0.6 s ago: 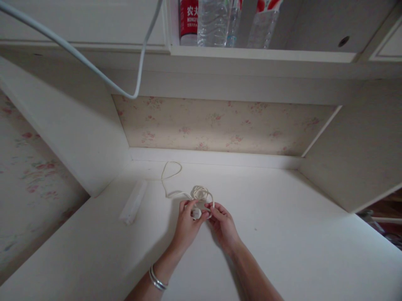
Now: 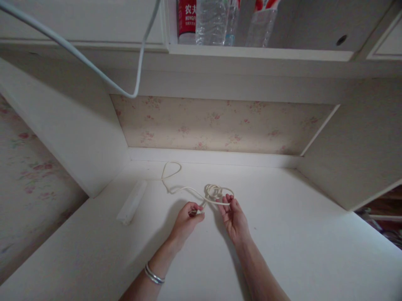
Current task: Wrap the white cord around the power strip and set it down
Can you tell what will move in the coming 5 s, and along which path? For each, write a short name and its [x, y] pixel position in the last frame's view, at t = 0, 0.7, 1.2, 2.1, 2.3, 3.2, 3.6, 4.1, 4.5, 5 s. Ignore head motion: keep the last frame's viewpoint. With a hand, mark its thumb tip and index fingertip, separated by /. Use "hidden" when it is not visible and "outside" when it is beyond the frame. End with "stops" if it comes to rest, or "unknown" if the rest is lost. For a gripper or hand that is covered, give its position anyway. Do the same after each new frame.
white power strip cord with plug: [209, 195] [207, 196] [208, 194] [205, 200] [206, 202] [210, 219] [218, 207] [213, 206] [204, 207] [204, 218]
left hand: [204, 214]/[201, 210] [195, 203]/[188, 199] [190, 202]/[188, 201] [202, 216]/[203, 220] [204, 220]/[202, 226] [208, 228]/[208, 230] [204, 222]/[202, 228] [203, 208]/[203, 203] [202, 207]/[204, 204] [204, 211]/[207, 215]
right hand: [231, 198]/[233, 198] [224, 200]/[220, 194] [213, 208]/[216, 200] [219, 215]/[218, 224] [220, 206]/[221, 214] [216, 212]/[214, 207] [226, 200]/[224, 201] [220, 203]/[219, 202] [206, 211]/[205, 208] [212, 209]/[209, 205]

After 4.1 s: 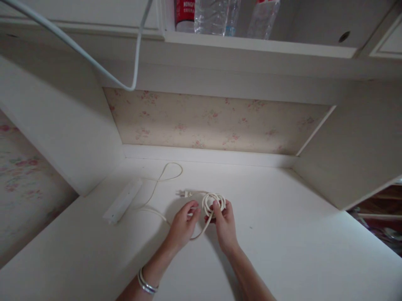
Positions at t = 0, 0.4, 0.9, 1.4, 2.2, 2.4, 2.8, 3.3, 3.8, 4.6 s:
white power strip cord with plug: [209, 206] [200, 207] [200, 217] [194, 211] [197, 221] [196, 221] [192, 212] [194, 221] stops
left hand: [199, 208]/[199, 203] [197, 206]/[200, 203] [199, 210]/[203, 214] [187, 201]/[188, 201] [195, 209]/[197, 206] [191, 206]/[194, 206] [180, 199]/[181, 201] [190, 204]/[192, 206] [189, 205]/[186, 197] [180, 198]/[178, 204]
right hand: [216, 202]/[215, 202] [202, 211]/[200, 208] [208, 209]/[205, 204] [207, 208]/[205, 205] [203, 209]/[197, 211] [203, 208]/[198, 211] [212, 204]/[208, 206] [199, 214]/[200, 214] [204, 214]/[201, 207] [209, 212]/[204, 210]

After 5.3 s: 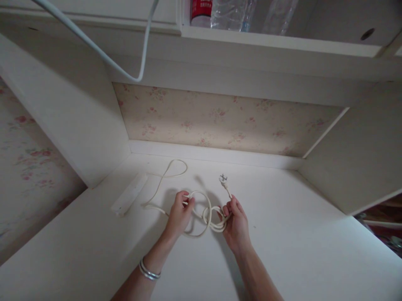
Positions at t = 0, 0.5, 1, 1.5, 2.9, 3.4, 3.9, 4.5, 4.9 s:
white power strip cord with plug: [206, 215] [212, 211] [204, 215] [206, 219] [207, 209] [203, 210] [202, 211] [198, 211] [197, 211]
left hand: [193, 198]/[190, 195] [205, 214]/[201, 220] [186, 198]/[187, 194] [187, 212]/[196, 200] [203, 210]/[205, 204] [202, 202]/[205, 209] [199, 199]/[202, 206] [195, 198]/[195, 208] [195, 198]/[194, 210]
right hand: [232, 199]/[230, 201] [240, 197]/[239, 199] [246, 198]/[247, 207] [255, 198]/[252, 203] [229, 201]/[228, 200] [229, 199]/[226, 196] [228, 200]/[227, 201] [218, 205]/[215, 206] [215, 205]/[212, 207]

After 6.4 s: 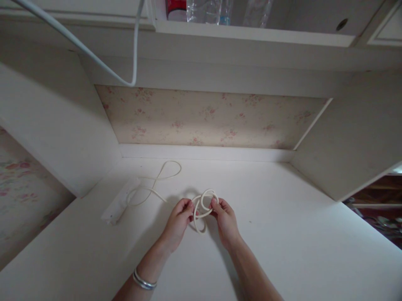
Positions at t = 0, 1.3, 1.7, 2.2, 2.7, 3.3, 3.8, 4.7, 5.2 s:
white power strip cord with plug: [201, 207] [205, 211] [206, 213] [207, 219] [208, 219] [203, 216] [197, 206] [201, 205] [201, 204]
left hand: [196, 203]/[195, 209] [195, 207]/[198, 208] [197, 207]/[195, 214] [196, 213]/[188, 220] [198, 214]/[194, 222] [194, 206]/[197, 208] [192, 202]/[192, 202] [177, 194]/[177, 196] [182, 200]/[178, 189]
right hand: [214, 199]/[210, 204] [220, 198]/[219, 199] [217, 199]/[216, 200] [213, 204]/[213, 207] [213, 204]/[209, 206] [210, 203]/[207, 200] [207, 212]/[208, 209] [227, 196]/[224, 198] [227, 197]/[226, 195]

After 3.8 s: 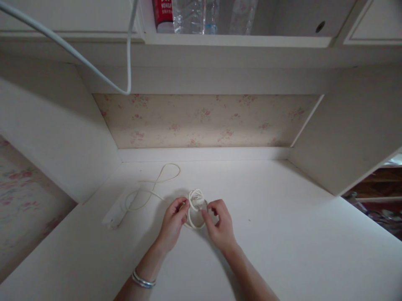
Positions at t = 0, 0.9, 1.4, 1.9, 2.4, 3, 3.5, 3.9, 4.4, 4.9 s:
left hand: [189, 203]/[190, 203] [175, 195]/[175, 197] [180, 201]/[176, 190] [174, 195]/[176, 197] [178, 197]/[178, 194] [187, 205]/[190, 209] [189, 201]/[194, 201] [191, 203]/[195, 207] [193, 205]/[195, 210] [187, 202]/[189, 205]
right hand: [204, 212]/[205, 209] [224, 195]/[222, 197] [224, 196]/[223, 194] [219, 199]/[216, 199] [220, 199]/[218, 197] [208, 206]/[205, 203] [195, 222]/[195, 227] [204, 215]/[197, 211] [200, 215]/[205, 223] [199, 229]/[206, 235]

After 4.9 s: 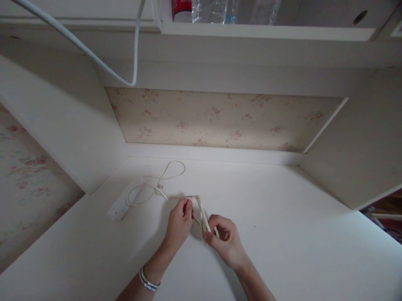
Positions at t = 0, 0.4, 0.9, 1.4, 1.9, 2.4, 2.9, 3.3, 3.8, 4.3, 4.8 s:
left hand: [191, 202]/[193, 205] [194, 207]/[195, 207] [192, 206]/[194, 208] [185, 201]/[186, 193] [185, 200]/[185, 195] [184, 199]/[185, 194] [185, 199]/[186, 196] [187, 201]/[189, 198] [185, 198]/[185, 195] [180, 196]/[179, 193] [181, 196]/[181, 193]
right hand: [203, 232]/[210, 239] [203, 222]/[206, 234] [207, 224]/[212, 237] [224, 218]/[224, 226] [237, 204]/[226, 202] [238, 199]/[231, 199] [249, 197]/[242, 203] [257, 196]/[248, 202] [257, 196]/[249, 200] [244, 195]/[237, 197] [238, 196]/[233, 202]

